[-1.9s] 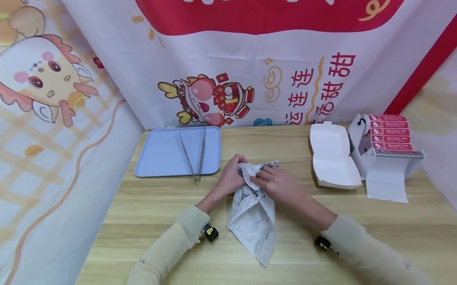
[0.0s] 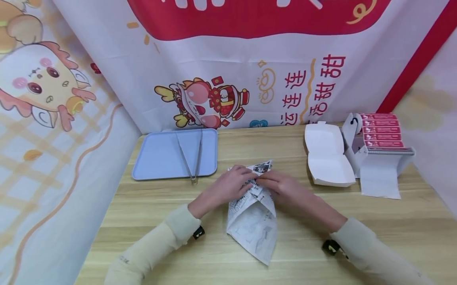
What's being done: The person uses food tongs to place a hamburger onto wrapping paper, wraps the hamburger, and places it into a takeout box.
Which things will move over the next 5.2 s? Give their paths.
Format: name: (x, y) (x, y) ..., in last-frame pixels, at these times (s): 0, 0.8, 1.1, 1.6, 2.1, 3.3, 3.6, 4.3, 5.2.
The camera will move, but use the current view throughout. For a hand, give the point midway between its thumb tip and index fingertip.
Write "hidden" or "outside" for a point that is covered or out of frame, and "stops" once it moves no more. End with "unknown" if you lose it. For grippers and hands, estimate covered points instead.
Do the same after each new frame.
left hand: (252, 180) (250, 184) (250, 186) (253, 193) (253, 195) (251, 189) (253, 187) (255, 181) (252, 186)
right hand: (258, 182) (265, 165) (262, 170) (265, 178) (245, 167) (246, 164) (262, 171) (266, 190) (264, 199)

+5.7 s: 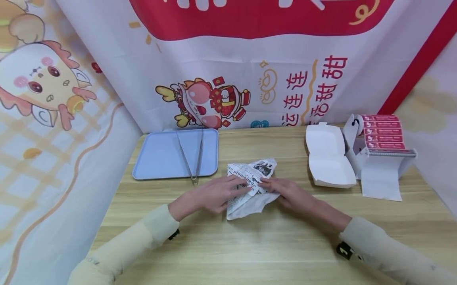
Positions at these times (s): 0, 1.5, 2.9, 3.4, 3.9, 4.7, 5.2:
hamburger in printed wrapping paper: (251, 187) (251, 183) (250, 176) (249, 176) stops
left hand: (237, 194) (233, 191) (225, 187) (234, 185) (228, 178) (233, 176) (231, 171)
right hand: (262, 189) (261, 188) (269, 183) (267, 178) (263, 176) stops

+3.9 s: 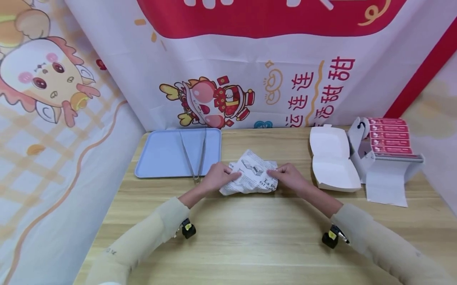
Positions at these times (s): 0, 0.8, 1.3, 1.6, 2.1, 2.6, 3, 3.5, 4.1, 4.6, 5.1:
left hand: (230, 178) (235, 176) (234, 172) (235, 171) (249, 170) (253, 174) (251, 173) (249, 177) stops
right hand: (266, 177) (268, 177) (265, 176) (265, 175) (265, 175) (258, 164) (251, 173) (273, 178) (343, 171) (392, 167) (400, 180)

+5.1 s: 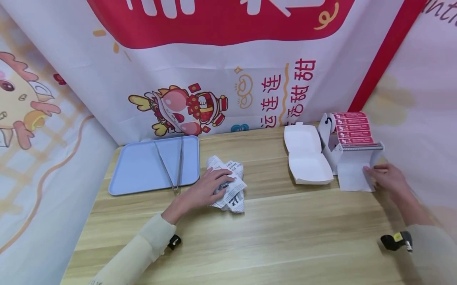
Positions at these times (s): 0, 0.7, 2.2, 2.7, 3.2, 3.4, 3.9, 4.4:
red sticker label: hidden (359, 145) (349, 143) (357, 143) (401, 141) (375, 139) (270, 154) (254, 169)
right hand: (367, 168) (365, 184) (342, 148) (365, 139) (420, 133) (393, 128) (276, 145) (250, 166)

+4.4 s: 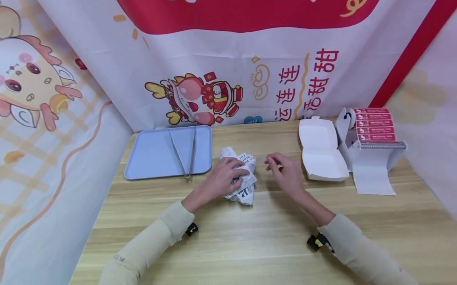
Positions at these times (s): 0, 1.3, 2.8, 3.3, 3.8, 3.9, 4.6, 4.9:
red sticker label: (267, 162) (252, 179) (250, 178) (249, 180) (248, 182) (248, 180) (248, 180) (252, 179)
left hand: (243, 176) (242, 175) (242, 174) (242, 175) (242, 175) (242, 175) (224, 160) (230, 168)
right hand: (263, 159) (247, 178) (243, 192) (248, 193) (243, 177) (243, 177) (256, 169) (250, 171)

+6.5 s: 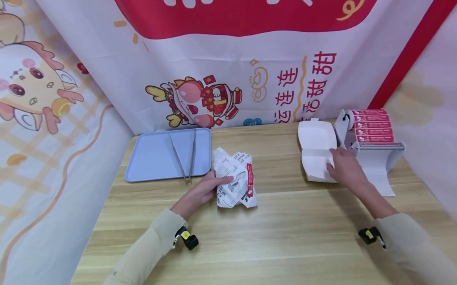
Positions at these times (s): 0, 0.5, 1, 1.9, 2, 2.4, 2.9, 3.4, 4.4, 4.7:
hamburger in printed wrapping paper: (235, 179) (233, 181) (231, 180) (235, 175) (238, 173) (260, 172) (263, 175) (261, 177) (261, 183) (262, 183)
white clamshell takeout box: (319, 150) (306, 153) (290, 158) (268, 170) (268, 170) (267, 197) (264, 174) stops
red sticker label: (250, 180) (248, 182) (246, 181) (252, 172) (255, 170) (276, 171) (278, 177) stops
left hand: (229, 173) (227, 175) (225, 175) (227, 169) (230, 166) (250, 163) (256, 165) (254, 163) (253, 179) (253, 174)
right hand: (325, 157) (316, 161) (301, 164) (279, 174) (278, 175) (276, 174) (278, 166) (265, 167) (262, 173) (262, 171)

